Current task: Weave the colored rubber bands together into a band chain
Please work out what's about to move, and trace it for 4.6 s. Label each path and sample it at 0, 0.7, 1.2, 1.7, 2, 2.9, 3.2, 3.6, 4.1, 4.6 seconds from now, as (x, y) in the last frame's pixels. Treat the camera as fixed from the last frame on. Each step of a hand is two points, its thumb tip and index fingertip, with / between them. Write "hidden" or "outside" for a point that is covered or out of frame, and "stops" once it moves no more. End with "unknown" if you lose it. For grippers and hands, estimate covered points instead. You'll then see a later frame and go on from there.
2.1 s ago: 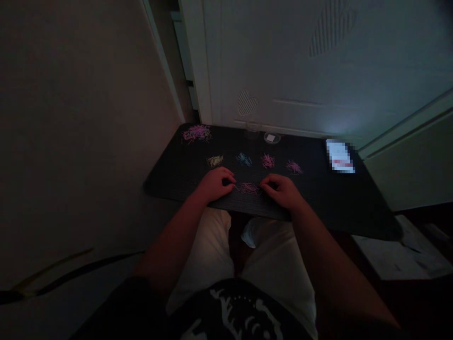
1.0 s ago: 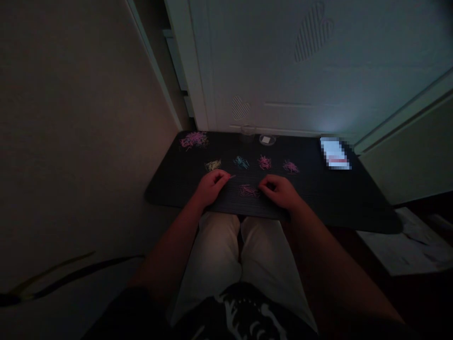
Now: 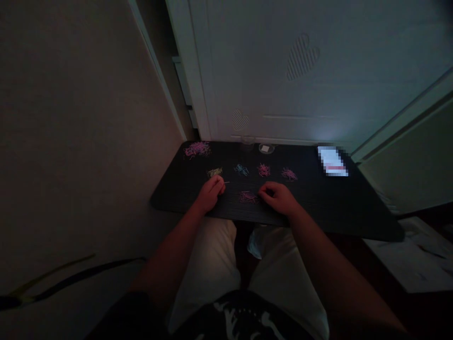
small pink-purple band: (226, 182) (249, 179) (250, 183) stops
left hand: (223, 181)/(222, 188) (246, 180)/(246, 184) (248, 183)/(248, 187) (248, 183)/(248, 186) (248, 183)/(248, 186) (250, 187)/(248, 188) stops
right hand: (261, 193)/(261, 196) (252, 185)/(250, 183) (252, 186)/(251, 188) (255, 182)/(254, 185) (257, 181)/(256, 185) (255, 184)/(255, 187) (254, 185)/(254, 188) stops

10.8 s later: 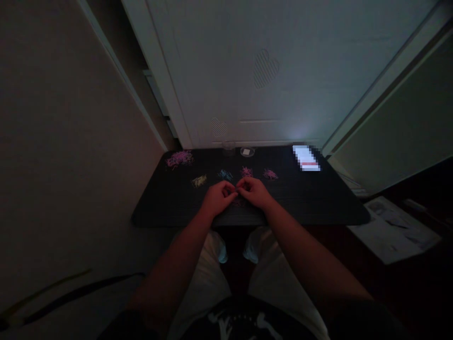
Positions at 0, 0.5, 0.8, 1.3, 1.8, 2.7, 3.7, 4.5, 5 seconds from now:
left hand: (236, 195)/(234, 191) (235, 196)/(234, 190) (236, 195)/(235, 191) (236, 196)/(235, 189) (236, 195)/(235, 190) (234, 194)/(235, 189) (227, 188)/(228, 184) (221, 188)/(227, 184) (233, 194)/(233, 191)
right hand: (239, 190)/(237, 189) (239, 190)/(238, 189) (239, 190)/(238, 189) (239, 191)/(237, 189) (238, 191)/(237, 189) (238, 190)/(237, 189) (258, 176)/(254, 174) (238, 195)/(236, 196) (239, 191)/(238, 193)

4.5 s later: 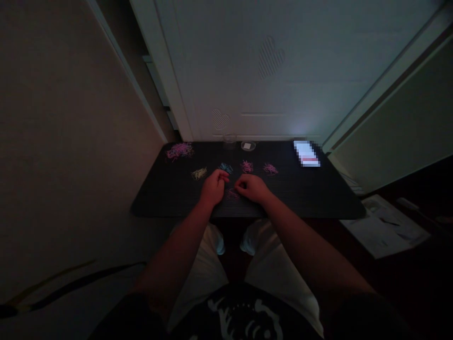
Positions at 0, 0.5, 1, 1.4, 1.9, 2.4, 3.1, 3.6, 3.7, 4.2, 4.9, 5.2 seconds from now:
left hand: (221, 181)/(227, 177) (232, 187)/(233, 184) (234, 186)/(233, 186) (235, 188)/(235, 182) (235, 185)/(234, 185) stops

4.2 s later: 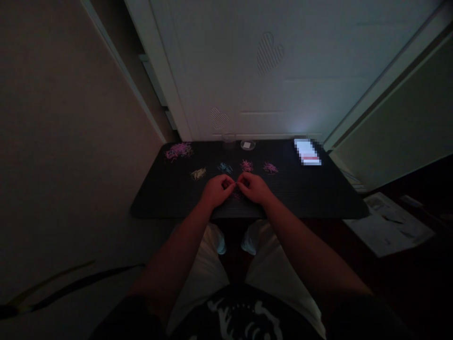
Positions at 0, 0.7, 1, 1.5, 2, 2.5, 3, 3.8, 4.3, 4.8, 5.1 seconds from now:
small pink-purple band: (236, 183) (236, 182) (237, 182) (236, 182) (236, 182) (237, 182) (241, 176) (273, 168) (275, 169) hidden hidden
left hand: (234, 185)/(234, 186) (233, 185)/(233, 185) (232, 185)/(233, 185) (233, 185)/(233, 185) (233, 184)/(232, 186) (233, 185)/(232, 185) (233, 185)/(232, 184) (233, 185)/(233, 186) (233, 186)/(233, 186) (223, 178)/(228, 178) (224, 178)/(229, 178)
right hand: (239, 185)/(238, 185) (240, 184)/(239, 185) (240, 185)/(238, 185) (241, 185)/(239, 185) (241, 185)/(239, 185) (241, 185)/(239, 185) (246, 179)/(244, 179) (277, 171)/(274, 168) (282, 171)/(277, 168) (254, 181)/(255, 181) (244, 191)/(243, 190)

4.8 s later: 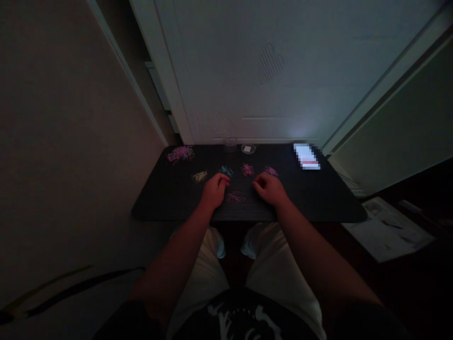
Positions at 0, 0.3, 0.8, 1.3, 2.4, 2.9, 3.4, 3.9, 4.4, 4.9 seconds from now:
left hand: (224, 181)/(229, 181) (225, 181)/(230, 181) (235, 189)/(237, 186) (236, 192)/(238, 191) stops
right hand: (254, 184)/(255, 184) (245, 194)/(244, 194) stops

